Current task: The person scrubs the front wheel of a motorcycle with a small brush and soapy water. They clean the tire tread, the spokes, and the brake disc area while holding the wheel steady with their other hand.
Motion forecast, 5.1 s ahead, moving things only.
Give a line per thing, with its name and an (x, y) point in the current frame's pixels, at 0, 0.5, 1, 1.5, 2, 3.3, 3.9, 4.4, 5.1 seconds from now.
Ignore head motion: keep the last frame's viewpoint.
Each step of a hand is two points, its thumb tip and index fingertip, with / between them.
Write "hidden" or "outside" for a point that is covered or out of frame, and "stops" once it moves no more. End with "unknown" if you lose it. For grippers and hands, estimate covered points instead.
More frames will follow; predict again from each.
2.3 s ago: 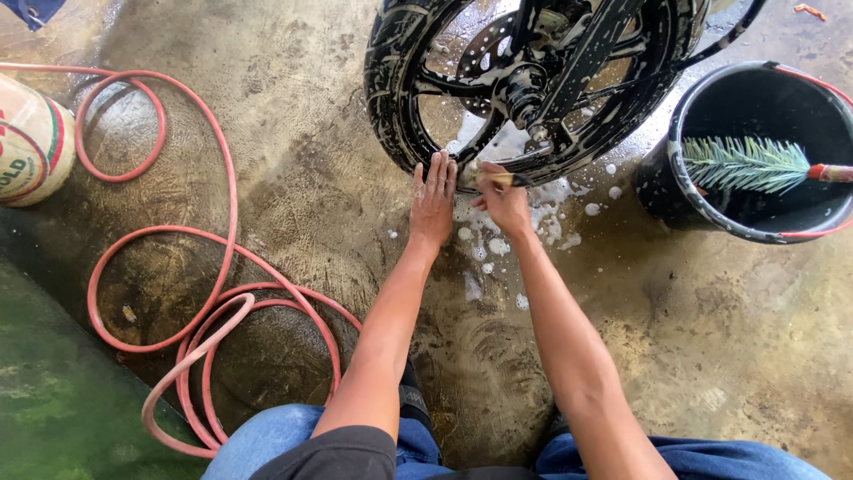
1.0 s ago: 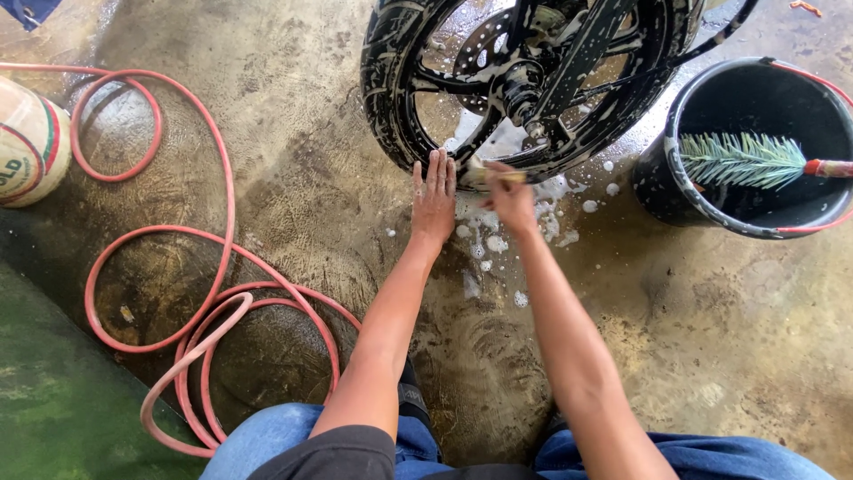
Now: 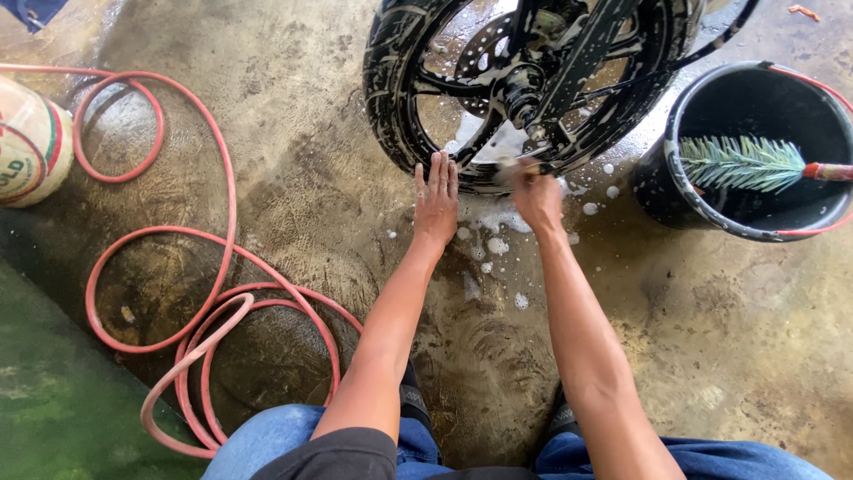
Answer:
small wooden-handled paintbrush: (522, 169) (494, 177) (478, 177) (471, 168) (462, 161) (456, 145) (461, 147) stops
left hand: (442, 202)/(451, 163) (445, 202)/(454, 164) (425, 188)/(439, 154) (385, 153)/(421, 128) (386, 141)/(415, 120) (397, 137)/(419, 118) stops
right hand: (513, 174)/(511, 160) (488, 176)/(485, 164) (468, 178)/(465, 168) (468, 169)/(465, 162) (452, 163)/(451, 154) (441, 142)/(438, 141) (446, 146)/(446, 139) (453, 152)/(451, 148) (454, 154)/(453, 146)

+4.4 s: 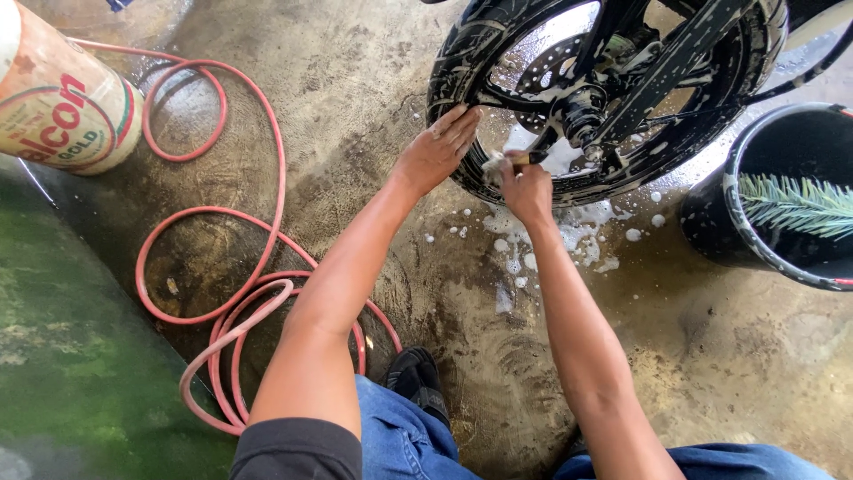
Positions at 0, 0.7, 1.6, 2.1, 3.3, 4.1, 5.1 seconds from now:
right hand: (500, 163)/(498, 159) (501, 165)/(500, 157) (501, 146)/(496, 133) (500, 168)/(498, 164) (496, 158)/(492, 150) (517, 158)/(521, 156) (499, 173)/(499, 169)

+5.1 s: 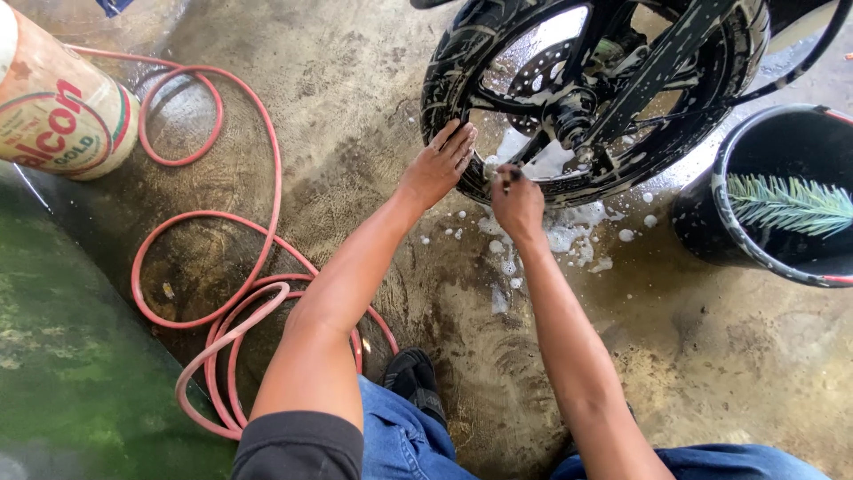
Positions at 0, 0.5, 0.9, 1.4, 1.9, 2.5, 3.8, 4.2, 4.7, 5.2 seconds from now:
small wooden-handled paintbrush: (505, 176) (509, 170) (505, 180) (512, 175) (504, 168) (513, 181) (508, 188) (524, 194) (515, 190) (501, 180)
right hand: (494, 176)/(494, 172) (494, 169)/(491, 163) (492, 174)/(493, 167) (495, 172)/(492, 162) (485, 167)/(482, 156) (499, 178)/(500, 171) (487, 182)/(490, 172) (517, 194)/(519, 185) (505, 186)/(508, 183) (484, 175)/(483, 164)

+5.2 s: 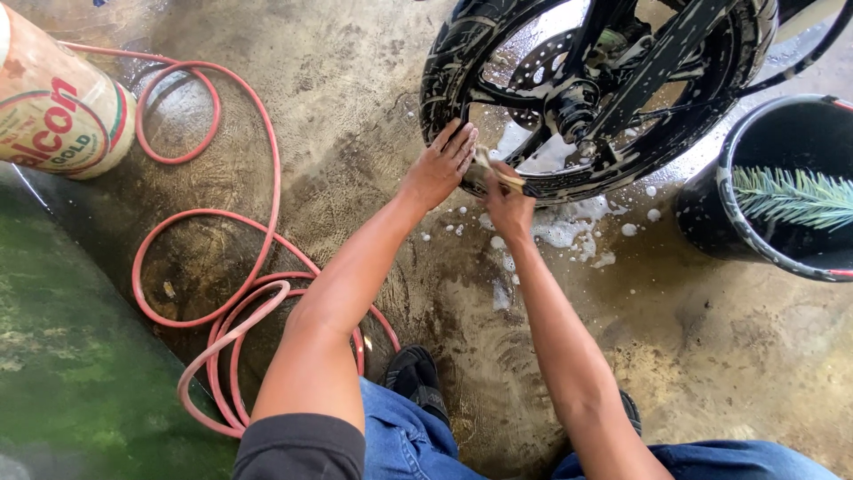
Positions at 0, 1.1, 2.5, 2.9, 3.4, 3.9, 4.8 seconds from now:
small wooden-handled paintbrush: (503, 176) (496, 179) (521, 192) (502, 159) (513, 141) (512, 159) (536, 204)
left hand: (457, 162)/(469, 148) (455, 167)/(471, 150) (455, 169)/(469, 153) (437, 157)/(462, 133) (457, 153)/(465, 98) (456, 143)/(476, 115) (492, 188)/(503, 166)
right hand: (485, 171)/(484, 160) (477, 173)/(473, 160) (511, 189)/(512, 181) (478, 151)/(477, 143) (490, 133)/(497, 116) (492, 150)/(490, 143) (522, 195)/(525, 186)

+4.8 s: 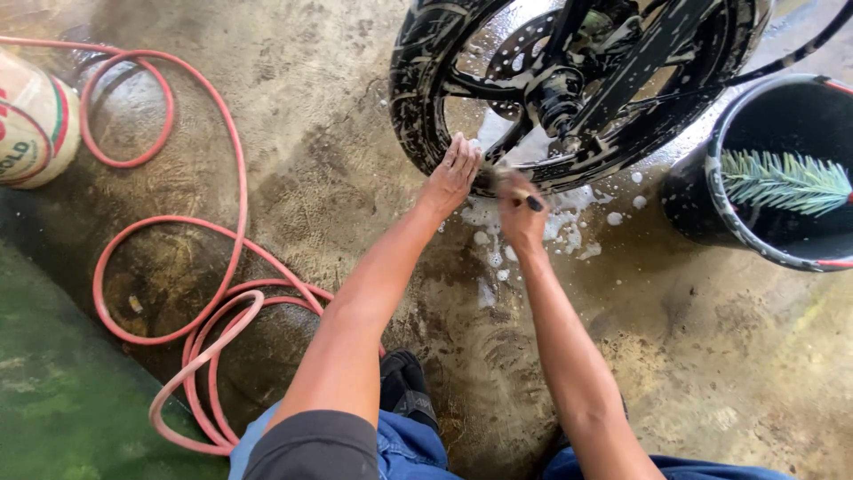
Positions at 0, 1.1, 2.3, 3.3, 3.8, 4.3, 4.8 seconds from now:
small wooden-handled paintbrush: (514, 192) (515, 193) (499, 191) (488, 169) (489, 154) (497, 162) (501, 172)
black motorcycle front wheel: (565, 84) (548, 88) (561, 78) (560, 88) stops
left hand: (469, 174)/(479, 150) (440, 175)/(456, 150) (448, 97)/(401, 85) (441, 159)/(398, 137) (455, 177)/(411, 150) (455, 183)/(414, 158) (460, 188)/(441, 159)
right hand: (500, 182)/(503, 173) (505, 194)/(505, 179) (471, 182)/(470, 173) (467, 160)/(463, 151) (476, 148)/(475, 138) (471, 157)/(472, 148) (480, 165)/(480, 160)

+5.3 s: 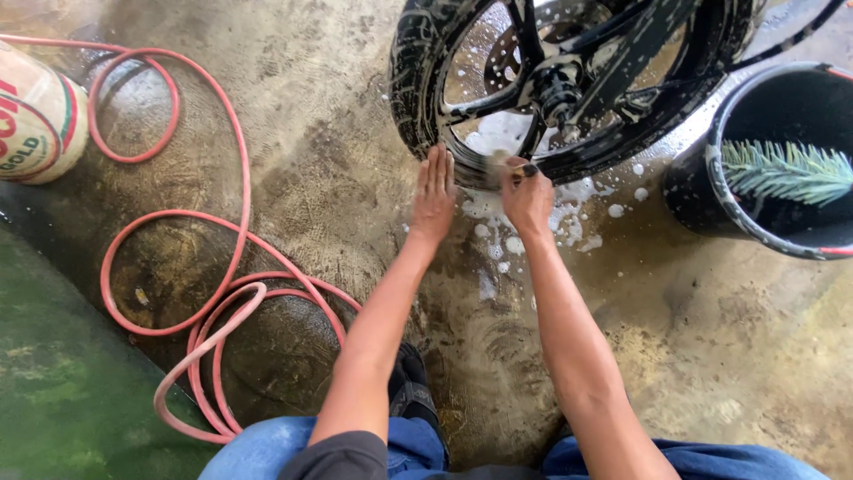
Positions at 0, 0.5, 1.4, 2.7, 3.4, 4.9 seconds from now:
small wooden-handled paintbrush: (513, 171) (517, 177) (548, 175) (596, 159) (535, 180) (556, 173)
black motorcycle front wheel: (562, 76) (554, 71) (558, 76) (542, 74) (538, 76) (533, 74)
left hand: (451, 176)/(448, 150) (453, 177)/(465, 152) (467, 195)/(478, 156) (478, 205)/(488, 163) (483, 205)/(497, 163) (485, 203)/(495, 162)
right hand: (502, 169)/(506, 160) (510, 179)/(514, 165) (560, 168)/(555, 164) (585, 155)/(587, 142) (520, 181)/(518, 169) (545, 177)/(544, 161)

